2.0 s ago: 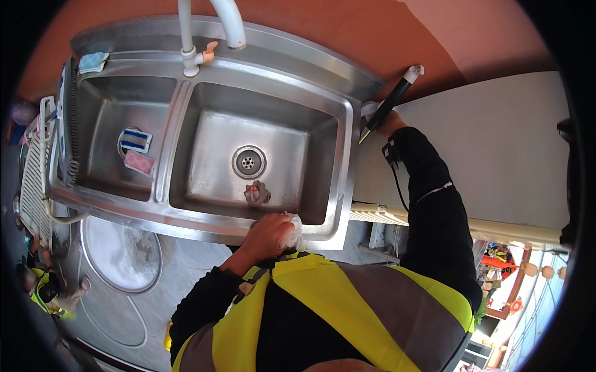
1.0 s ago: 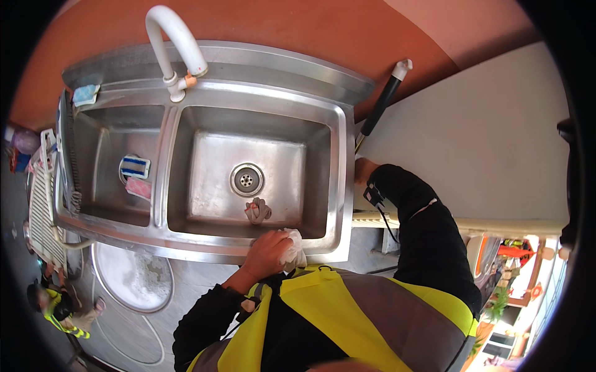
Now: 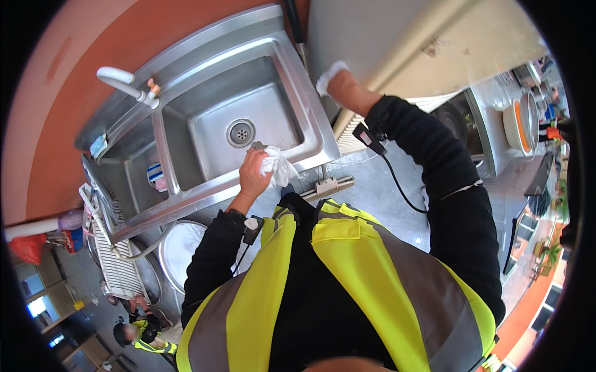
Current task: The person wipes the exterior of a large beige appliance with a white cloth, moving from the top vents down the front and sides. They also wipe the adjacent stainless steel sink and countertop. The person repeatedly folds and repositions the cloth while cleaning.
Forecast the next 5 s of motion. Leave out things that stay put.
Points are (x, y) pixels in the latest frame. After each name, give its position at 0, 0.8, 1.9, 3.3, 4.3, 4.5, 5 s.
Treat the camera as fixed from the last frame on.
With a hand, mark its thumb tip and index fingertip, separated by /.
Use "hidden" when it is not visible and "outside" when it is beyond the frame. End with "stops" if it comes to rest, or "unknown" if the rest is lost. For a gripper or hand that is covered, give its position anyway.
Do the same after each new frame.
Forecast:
bunched off-white cloth: (278, 166) (276, 167) (275, 171) (256, 167) (242, 167) (241, 166) (247, 164)
bright white cloth: (330, 76) (320, 70) (309, 92) (482, 189) (492, 201) (494, 202) (438, 211)
sponge mop with black grip: (303, 54) (303, 54) (318, 82) (466, 189) (477, 197) stops
left hand: (269, 168)/(266, 156) (265, 167)/(262, 153) (266, 170)/(264, 158) (247, 167)/(242, 153) (237, 160)/(227, 148) (237, 160)/(226, 148) (244, 156)/(238, 153)
right hand: (333, 90)/(330, 90) (334, 64)/(335, 63) (309, 69)/(313, 62) (503, 189)/(503, 196) (508, 198)/(506, 206) (507, 197)/(505, 204) (446, 205)/(441, 201)

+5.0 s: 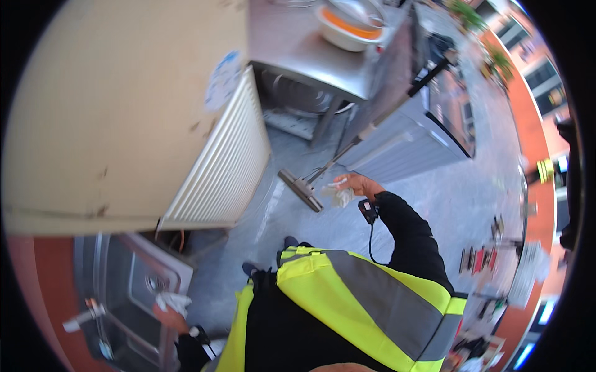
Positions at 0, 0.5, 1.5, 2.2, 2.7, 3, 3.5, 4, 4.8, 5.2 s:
bright white cloth: (339, 193) (234, 253) (119, 176) (97, 157) (134, 172) hidden hidden hidden (161, 188) (169, 209)
left hand: (166, 301)/(163, 301) (174, 299)/(164, 296) (177, 310)/(166, 308) (176, 310)/(165, 308) (179, 311)/(167, 309) (182, 314)/(168, 311) (184, 316)/(170, 312) (179, 313)/(166, 310) (173, 309)/(163, 308) (171, 308)/(161, 307)
right hand: (340, 182)/(335, 180) (227, 244)/(220, 242) (139, 182)/(133, 175) (119, 161)/(108, 150) (152, 179)/(149, 178) (160, 188)/(158, 183) (164, 184)/(163, 179) (178, 183)/(177, 178) (178, 195)/(179, 194) (186, 221)/(188, 220)

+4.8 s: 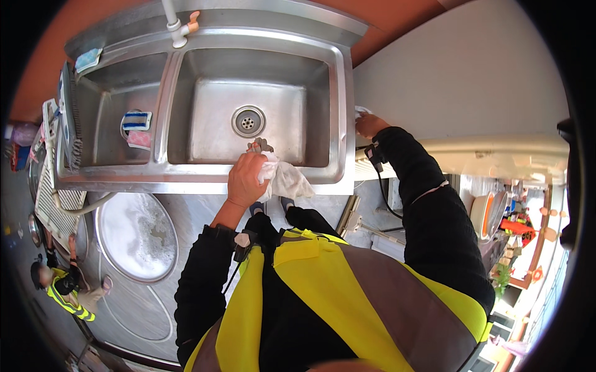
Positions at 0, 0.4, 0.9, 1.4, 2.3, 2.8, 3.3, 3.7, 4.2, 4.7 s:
bunched off-white cloth: (283, 179) (279, 175) (258, 170) (258, 171) (276, 175) (279, 174) (257, 163) stops
bright white cloth: (361, 112) (363, 135) (348, 236) (346, 223) (379, 169) (397, 145) (353, 154) (442, 135) hidden (433, 116)
left hand: (264, 175)/(265, 161) (259, 169)/(259, 156) (240, 162)/(238, 147) (239, 162)/(236, 148) (255, 169)/(254, 154) (256, 165)/(255, 152) (246, 145)/(251, 132) (245, 155)/(246, 142) (242, 156)/(242, 143) (240, 156)/(241, 144)
right hand: (362, 133)/(360, 133) (358, 156)/(357, 157) (352, 226)/(346, 218) (353, 213)/(344, 209) (406, 170)/(394, 156) (431, 148)/(418, 132) (393, 142)/(368, 134) (475, 156)/(465, 123) unknown

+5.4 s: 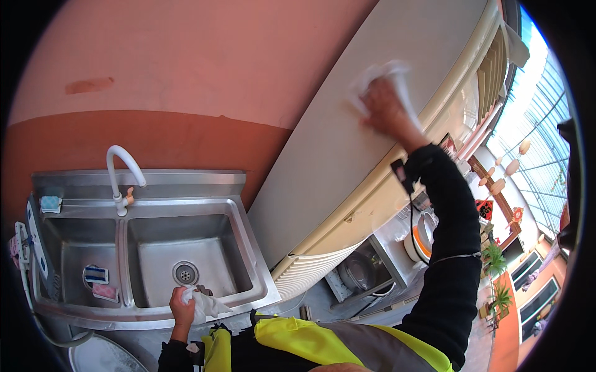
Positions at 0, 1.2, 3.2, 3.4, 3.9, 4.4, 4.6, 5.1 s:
bright white cloth: (384, 86) (316, 103) (381, 41) (431, 34) (321, 203) (433, 63) (395, 123) (364, 146)
right hand: (367, 120)/(367, 95) (303, 108)/(301, 101) (359, 60)/(359, 47) (388, 49)/(399, 30) (317, 221)/(304, 200) (411, 87)/(404, 74) (366, 149)/(375, 126) (353, 170)/(347, 149)

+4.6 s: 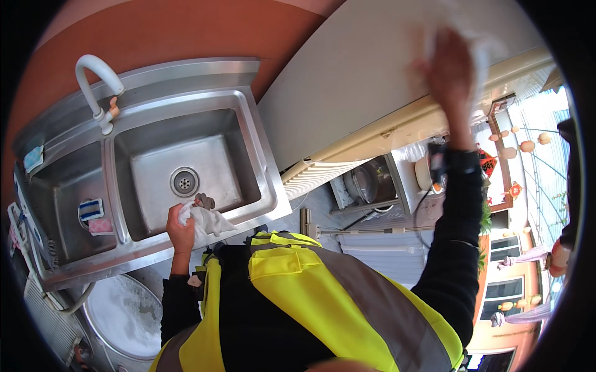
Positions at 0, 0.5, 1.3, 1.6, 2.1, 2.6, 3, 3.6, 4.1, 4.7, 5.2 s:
bunched off-white cloth: (207, 221) (207, 221) (206, 223) (206, 222) (209, 224) (209, 224) (209, 225) (206, 221) (235, 210) (288, 165) (321, 193)
bright white cloth: (463, 51) (420, 59) (347, 120) (461, 7) (353, 10) (277, 104) (285, 73) (282, 112) (221, 176) (217, 167) (236, 163)
left hand: (188, 218)/(183, 206) (187, 217)/(182, 205) (186, 216)/(180, 204) (188, 217)/(182, 206) (191, 220)/(184, 208) (192, 222)/(185, 210) (191, 223)/(184, 210) (188, 216)/(182, 206) (208, 179)/(215, 165) (194, 168)/(196, 145) (225, 152)/(231, 131)
right hand: (422, 62)/(438, 42) (400, 80)/(398, 55) (338, 127)/(332, 110) (428, 14)/outside (334, 18)/(337, 8) (274, 104)/(268, 104) (272, 68)/(270, 70) (269, 102)/(267, 105) (240, 175)/(220, 178) (308, 152)/(290, 142) (323, 196)/(311, 180)

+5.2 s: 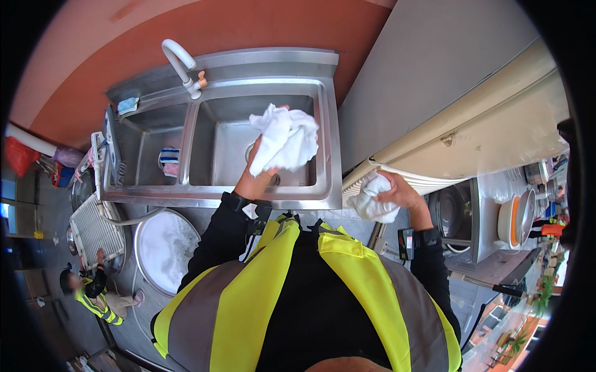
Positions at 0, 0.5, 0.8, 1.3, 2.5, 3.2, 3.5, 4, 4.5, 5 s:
bunched off-white cloth: (374, 196) (378, 215) (370, 228) (394, 246) (457, 211) (502, 110) (499, 113) (501, 125) (510, 128) (480, 125)
bright white cloth: (284, 139) (281, 103) (297, 82) (429, 61) hidden hidden hidden hidden hidden hidden
left hand: (272, 125)/(287, 110) (269, 130)/(272, 89) (300, 98)/(303, 66) (429, 104)/(446, 55) unknown
right hand: (374, 200)/(368, 180) (376, 215)/(372, 201) (371, 227)/(371, 213) (395, 244)/(399, 233) (454, 216)/(467, 201) (498, 109)/(520, 90) (492, 113)/(512, 93) (502, 143)/(495, 107) (504, 162)/(514, 129) (474, 145)/(478, 116)

